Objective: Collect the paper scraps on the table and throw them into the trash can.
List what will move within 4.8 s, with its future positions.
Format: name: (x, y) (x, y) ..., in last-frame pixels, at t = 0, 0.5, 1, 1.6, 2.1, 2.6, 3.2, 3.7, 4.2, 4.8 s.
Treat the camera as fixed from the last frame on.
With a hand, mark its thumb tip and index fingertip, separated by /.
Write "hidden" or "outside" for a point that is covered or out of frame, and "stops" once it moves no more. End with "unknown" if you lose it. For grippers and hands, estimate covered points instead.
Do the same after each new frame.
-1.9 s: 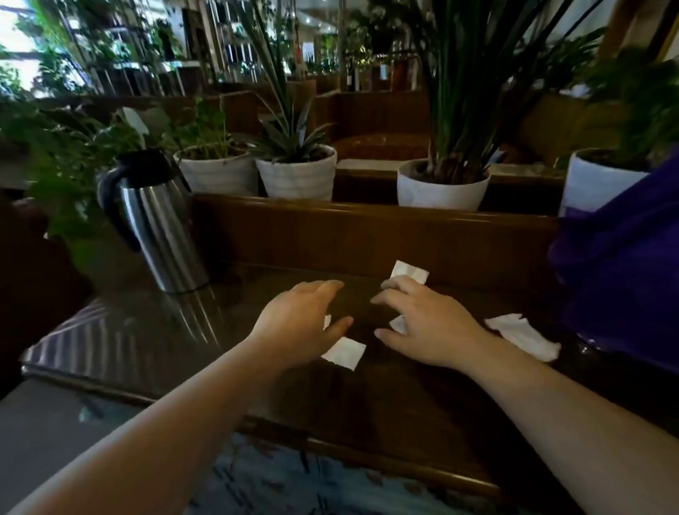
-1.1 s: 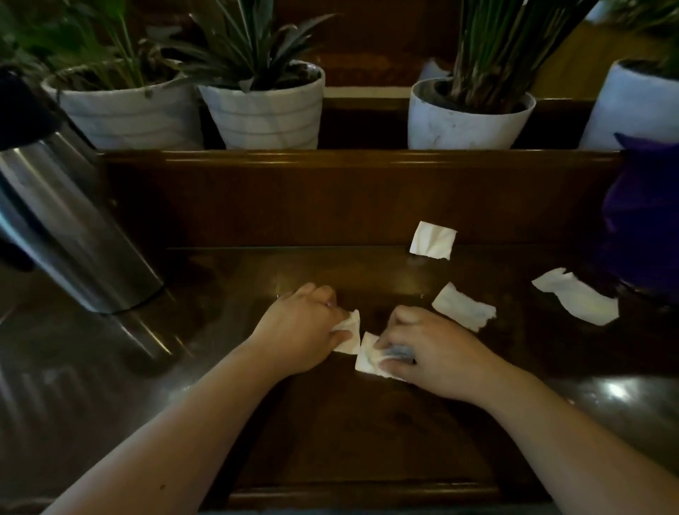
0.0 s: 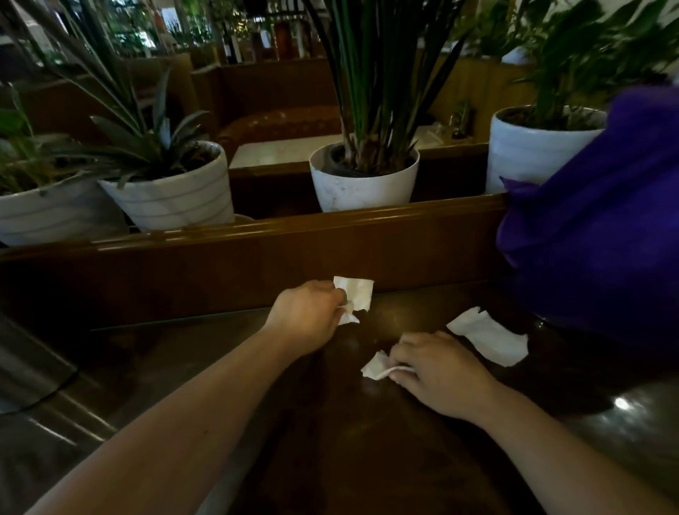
small white paper scrap: (347, 315) (350, 314) (406, 308) (457, 337) (496, 383) outside outside outside outside hidden
torn white paper scrap: (380, 366) (421, 345) (484, 308) hidden hidden hidden hidden hidden hidden hidden
creased square white paper scrap: (354, 292) (359, 293) (399, 280) (450, 311) (486, 353) outside outside outside hidden hidden
long white paper scrap: (489, 337) (489, 337) (486, 337) (471, 331) (514, 351) outside outside outside outside hidden
left hand: (345, 304)/(347, 297) (344, 300)/(346, 293) (404, 295)/(411, 269) (453, 341)/(458, 329) (494, 390)/(496, 376) outside outside outside outside outside
right hand: (384, 368)/(378, 362) (427, 352)/(421, 349) (497, 314)/(493, 313) (494, 348)/(483, 336) (544, 364)/(534, 357) outside outside outside outside outside

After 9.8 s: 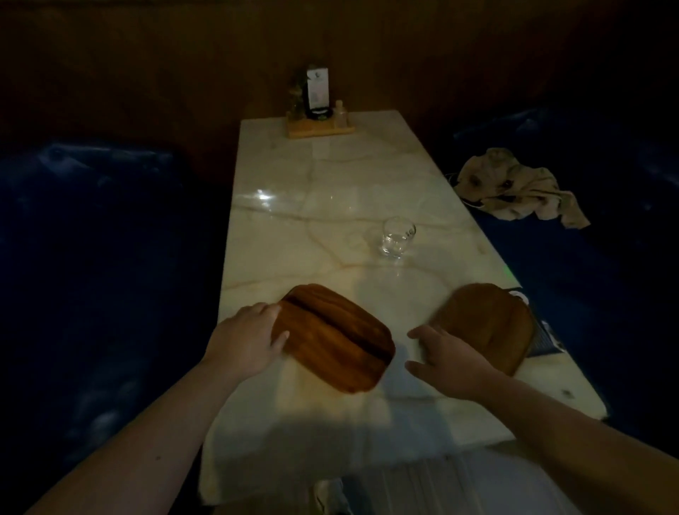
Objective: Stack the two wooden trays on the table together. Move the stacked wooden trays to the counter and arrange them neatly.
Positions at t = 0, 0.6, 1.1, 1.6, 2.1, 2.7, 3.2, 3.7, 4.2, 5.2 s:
wooden tray with dark stripe: (333, 337) (333, 337) (331, 337) (394, 340) (471, 322) (482, 335) (484, 336) (469, 327) (367, 453) hidden
plain light-brown wooden tray: (484, 329) (484, 329) (484, 329) (484, 329) (484, 329) hidden hidden (486, 368) outside hidden
left hand: (291, 327)/(282, 307) (276, 308)/(263, 302) (285, 306)/(281, 317) (326, 331)/(326, 334) (422, 351)/(422, 361) (462, 381)/(456, 381) (440, 352)/(441, 364) (413, 339)/(407, 342) outside unknown
right hand: (404, 364)/(408, 331) (388, 341)/(402, 340) (387, 347)/(390, 353) (456, 326)/(453, 328) (513, 288)/(508, 286) (508, 297)/(505, 293) (509, 299)/(506, 295) (514, 294)/(503, 299) (419, 323)/(407, 346) unknown

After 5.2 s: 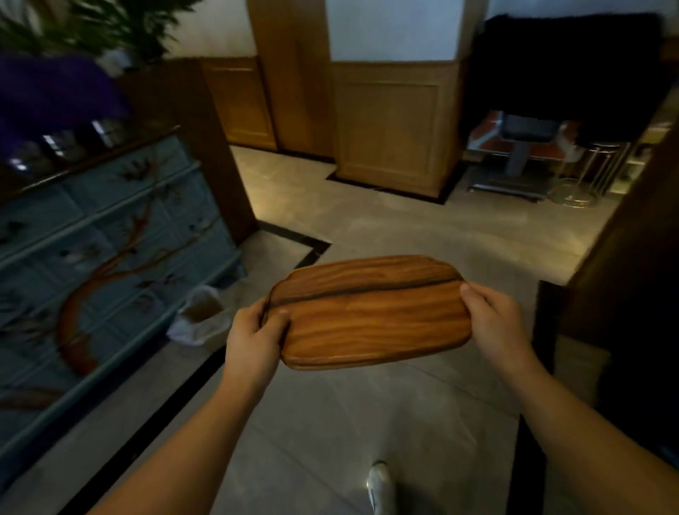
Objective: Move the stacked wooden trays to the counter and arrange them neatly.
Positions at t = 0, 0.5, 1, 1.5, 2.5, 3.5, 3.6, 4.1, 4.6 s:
wooden tray with dark stripe: (369, 311) (258, 234) (155, 221) (30, 212) outside outside stops
plain light-brown wooden tray: (369, 363) (268, 256) (171, 239) (42, 227) outside hidden hidden hidden hidden
left hand: (291, 304)/(306, 312) (190, 247)/(198, 234) (81, 251)/(97, 233) outside outside outside stops
right hand: (461, 283)/(442, 297) (312, 202)/(304, 215) (206, 186)/(201, 196) (85, 177)/(77, 187) outside outside outside outside outside

